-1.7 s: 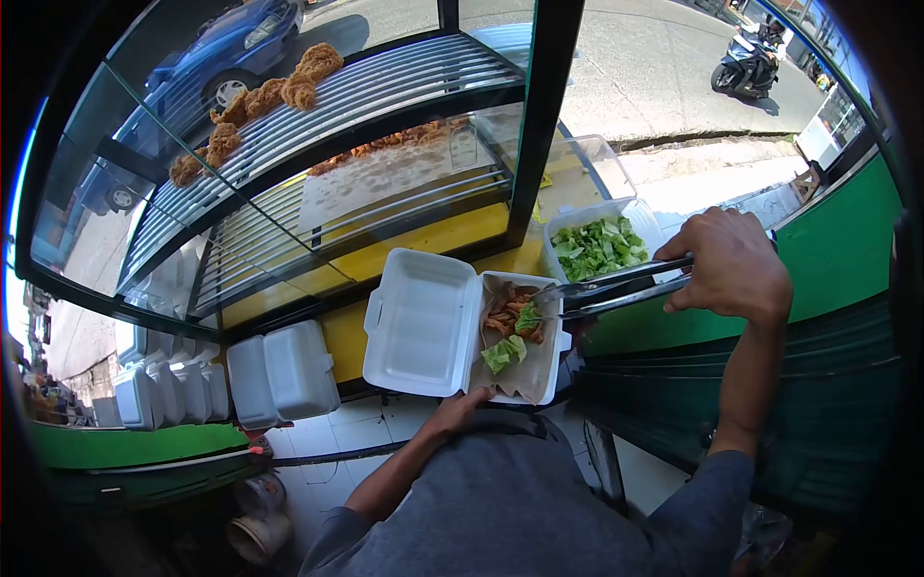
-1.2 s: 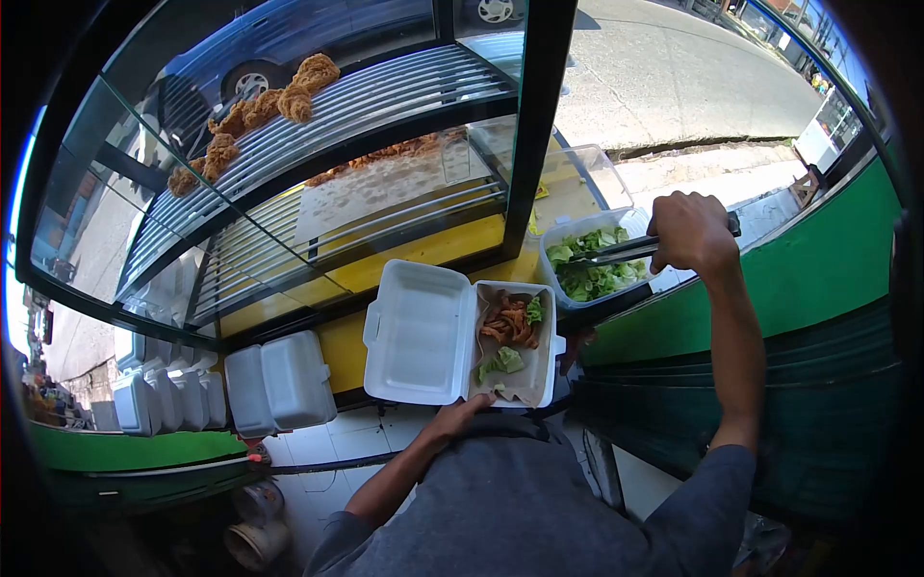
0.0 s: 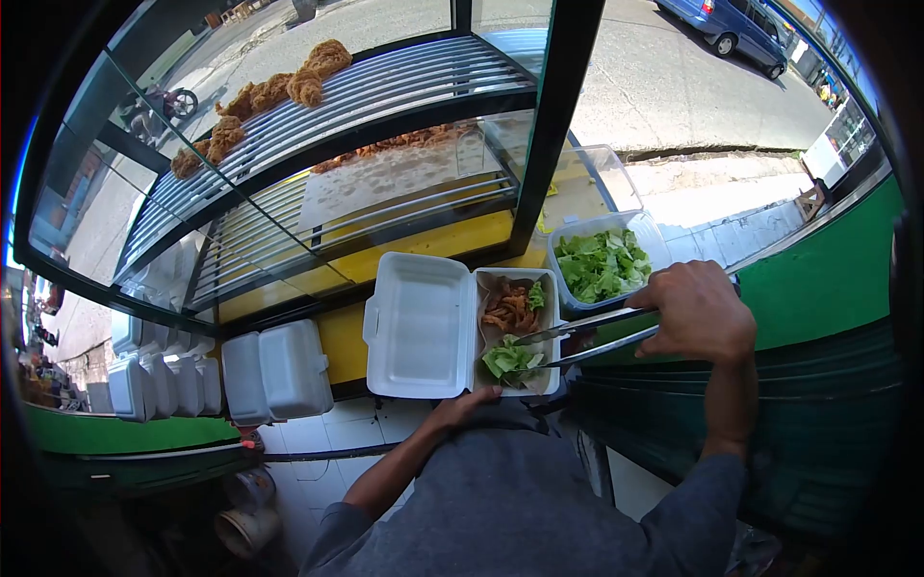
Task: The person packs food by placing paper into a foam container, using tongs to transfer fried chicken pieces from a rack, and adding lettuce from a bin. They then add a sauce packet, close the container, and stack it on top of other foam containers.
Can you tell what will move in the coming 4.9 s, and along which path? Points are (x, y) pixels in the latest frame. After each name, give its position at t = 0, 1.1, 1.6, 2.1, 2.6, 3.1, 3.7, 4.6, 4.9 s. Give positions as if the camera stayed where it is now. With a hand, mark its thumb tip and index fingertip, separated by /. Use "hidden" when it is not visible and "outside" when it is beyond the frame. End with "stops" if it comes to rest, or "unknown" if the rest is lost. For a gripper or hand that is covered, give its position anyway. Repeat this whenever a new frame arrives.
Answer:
metal tongs: (606, 332) (601, 329) (639, 256) (655, 280) (685, 254) (679, 262) (629, 292) (630, 257) (651, 255)
right hand: (647, 344)/(641, 305) (634, 348)/(634, 311) (655, 284)/(660, 249) (699, 311)/(702, 268) (715, 292)/(725, 245) (708, 307)/(717, 266) (654, 327)/(659, 284) (649, 284)/(656, 249) (683, 287)/(688, 253)

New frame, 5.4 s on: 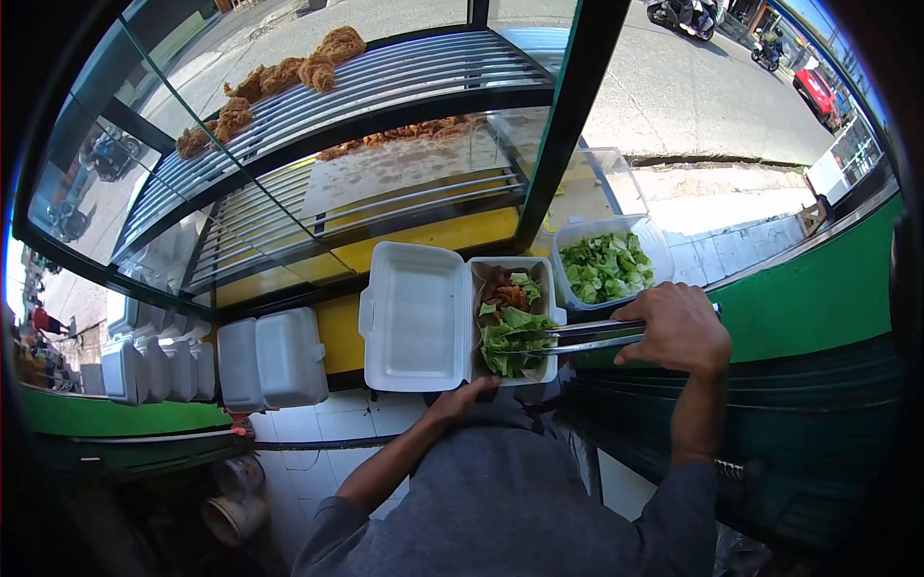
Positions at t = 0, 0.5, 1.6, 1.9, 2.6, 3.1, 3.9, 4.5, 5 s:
white foam clamshell container with food: (462, 319) (444, 328) (404, 346) (400, 346) (348, 354) (303, 363) (282, 373) (308, 365) (324, 364)
metal tongs: (599, 335) (600, 320) (555, 278) (533, 307) (590, 93) (607, 100) (531, 109) (449, 217) (437, 256)
bunch of lettuce leaves: (517, 332) (492, 343) (459, 350) (457, 357) (405, 357) (359, 368) (336, 376) (366, 370) (384, 369)
sliding glass door panel: (397, 144) (397, 144) (397, 144) (397, 144) (397, 144) (394, 137) (375, 150) (379, 139) (379, 139)
left hand: (491, 380)/(499, 387) (471, 384)/(483, 391) (436, 395)/(449, 395) (433, 396)/(449, 394) (375, 403)/(391, 398) (334, 413)/(340, 410) (316, 424)/(326, 417) (343, 416)/(354, 412) (362, 418)/(366, 411)
right hand: (629, 355)/(628, 321) (634, 342)/(632, 307) (582, 277)/(583, 267) (580, 323)/(573, 275) (498, 159)/(539, 122) (527, 120)/(582, 126) (417, 129)/(477, 130) (384, 283)/(414, 245) (433, 280)/(463, 254)

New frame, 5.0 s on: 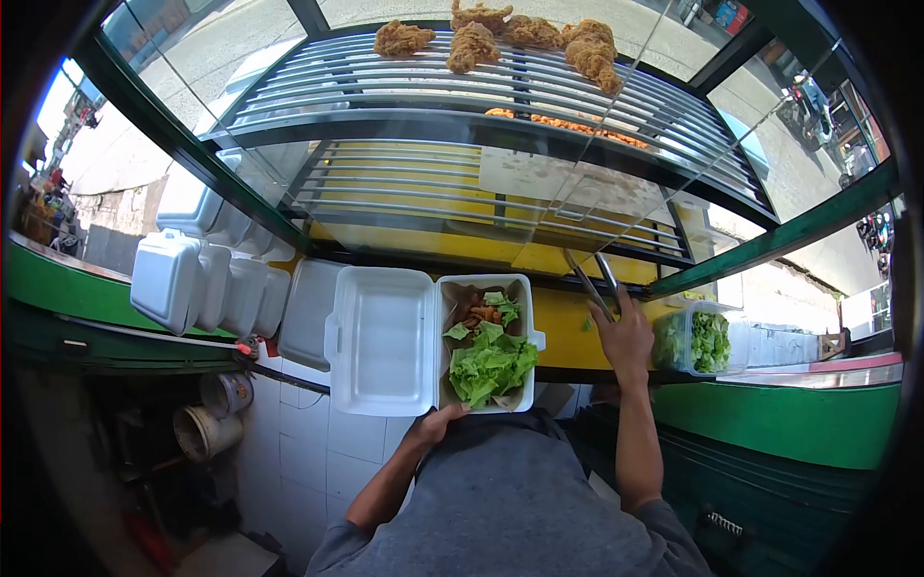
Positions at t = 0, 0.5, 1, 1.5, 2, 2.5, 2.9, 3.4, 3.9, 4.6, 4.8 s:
white foam clamshell container with food: (435, 343) (441, 350) (454, 351) (475, 346) (486, 343) (478, 353) (450, 364) (439, 365) (464, 350) (490, 344) (485, 344)
metal tongs: (592, 281) (592, 258) (599, 266) stops
bunch of lettuce leaves: (492, 365) (497, 372) (510, 376) (525, 371) (538, 364) (532, 371) (509, 376) (497, 377) (520, 372) (541, 373) (529, 378)
yellow sauce packet: hidden hidden hidden hidden hidden hidden hidden hidden (702, 288) (607, 376) (551, 360)
sliding glass door panel: (585, 149) (585, 149) (587, 148) (560, 133) (615, 138) (610, 161) stops
left hand: (461, 411)/(468, 404) (467, 416)/(474, 410) (480, 406)/(487, 418) (489, 402)/(499, 410) (509, 407)/(516, 405) (507, 412)/(515, 409) (484, 426)/(491, 421) (470, 428)/(479, 421) (486, 410)/(496, 406) (511, 409)/(513, 405) (512, 409)/(514, 396)
right hand: (593, 306)/(621, 291) (587, 281)/(588, 277) (585, 207)/(635, 173) (541, 215)/(543, 190) (643, 220)/(651, 196) (791, 265)/(807, 266) (680, 275)/(683, 263) (676, 258)/(677, 243) (717, 257)/(719, 255) (616, 351)/(613, 340) (605, 340)/(607, 330)

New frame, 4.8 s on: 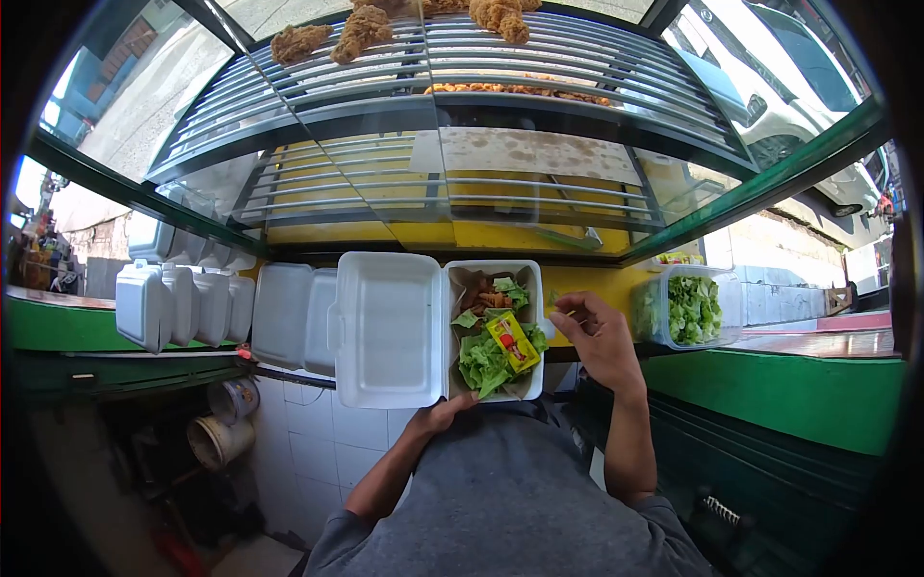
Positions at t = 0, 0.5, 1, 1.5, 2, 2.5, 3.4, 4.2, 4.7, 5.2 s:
white foam clamshell container with food: (440, 330) (472, 324) (501, 327) (507, 324) (519, 330) (480, 368) (227, 421) (133, 151) (172, 117) (175, 125)
left hand: (473, 396)/(476, 382) (484, 396)/(461, 360) (509, 383)/(497, 329) (515, 376)/(504, 329) (500, 364)/(472, 319) (441, 414)/(401, 382) (162, 474)/(152, 423) (80, 201)/(99, 189) (115, 162)/(130, 146) (101, 176)/(121, 157)
right hand: (554, 321)/(560, 309) (536, 329)/(545, 326) (549, 331)/(543, 320) (553, 323)/(547, 318) (541, 304)/(557, 286) (506, 356)/(508, 331) (237, 484)/(203, 407) (106, 204)/(103, 170) (128, 167)/(144, 130) (60, 260)/(63, 220)

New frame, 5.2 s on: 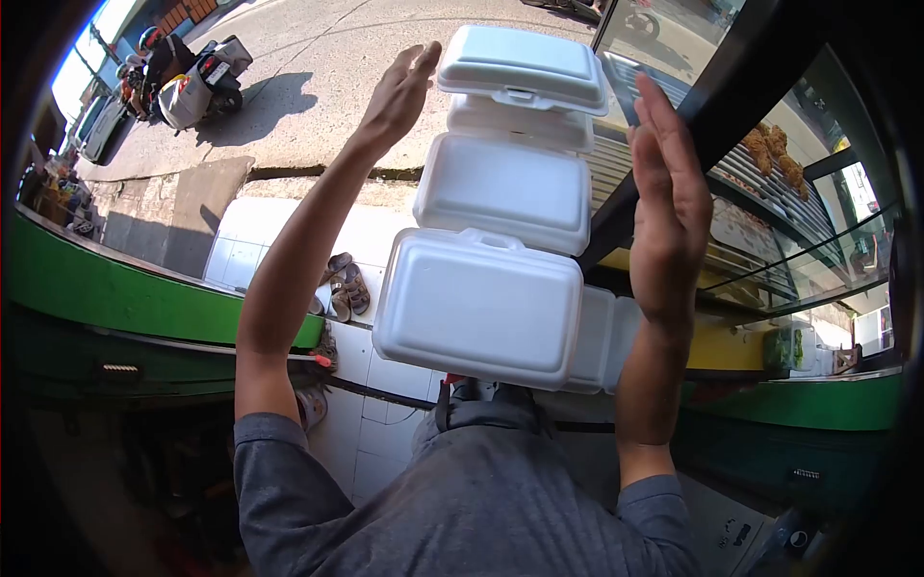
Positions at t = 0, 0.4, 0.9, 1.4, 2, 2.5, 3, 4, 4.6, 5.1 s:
empty white foam clamshell container: (606, 340) (606, 340) (606, 340) (606, 340) (646, 346) (658, 347) (664, 348) (765, 360) (728, 346) (725, 350)
stack of open foam containers: (606, 345) (606, 345) (606, 345) (606, 345) (606, 345) (639, 349) (640, 354) (621, 343) (639, 345) (636, 346)
left hand: (434, 50)/(415, 53) (343, 332)/(348, 334) (561, 375)/(568, 375) (562, 377)/(572, 369) (565, 379)/(571, 368) (572, 381)/(574, 385) (600, 386)/(574, 373) (604, 381)/(571, 380) (708, 371)/(705, 350) (701, 361)/(694, 349)
right hand: (648, 144)/(643, 80) (583, 375)/(590, 341) (598, 396)/(599, 352) (597, 391)/(598, 357) (597, 393)/(597, 359) (630, 393)/(639, 364) (639, 387)/(657, 352) (783, 328)/(787, 323) (737, 323)/(741, 303) (729, 357)/(734, 333)

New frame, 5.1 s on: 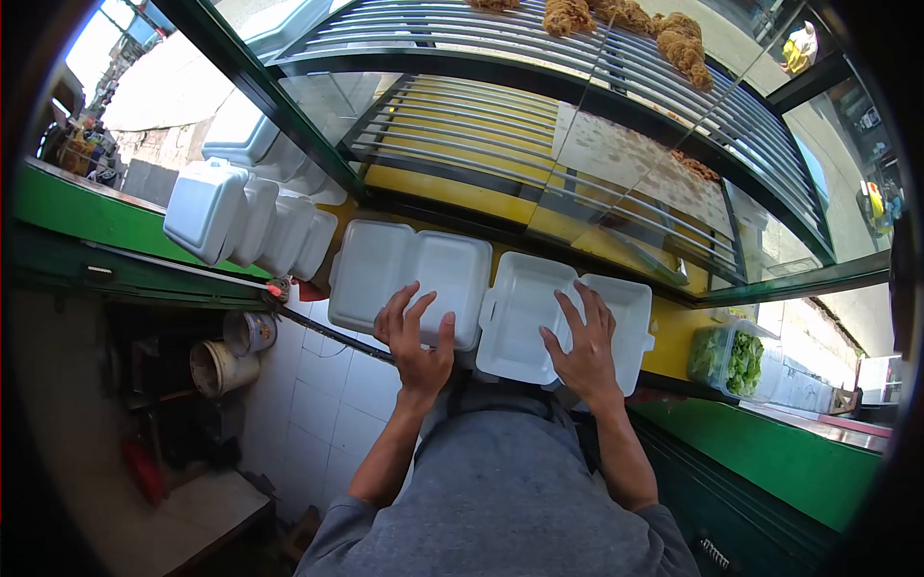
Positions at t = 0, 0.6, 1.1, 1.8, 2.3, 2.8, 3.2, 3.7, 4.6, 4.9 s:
brown paper sheet: hidden (329, 283) (324, 307) (340, 380) (574, 350) (611, 340) (617, 336) (614, 329) (602, 327) (599, 328)
left hand: (449, 318)/(430, 296) (329, 289)/(333, 285) (312, 325)/(316, 325) (293, 390)/(312, 354) (544, 313)/(545, 311) (604, 309)/(594, 275) (610, 360)/(608, 312) (607, 360)/(602, 312) (598, 339)/(604, 300) (573, 347)/(594, 313)
right hand: (548, 334)/(559, 298) (379, 340)/(356, 304) (383, 329)/(364, 296) (370, 362)/(355, 299) (614, 348)/(614, 350) (639, 330)/(645, 334) (642, 325)/(647, 325) (632, 318)/(636, 321) (608, 351)/(616, 310) (616, 353)/(612, 337)

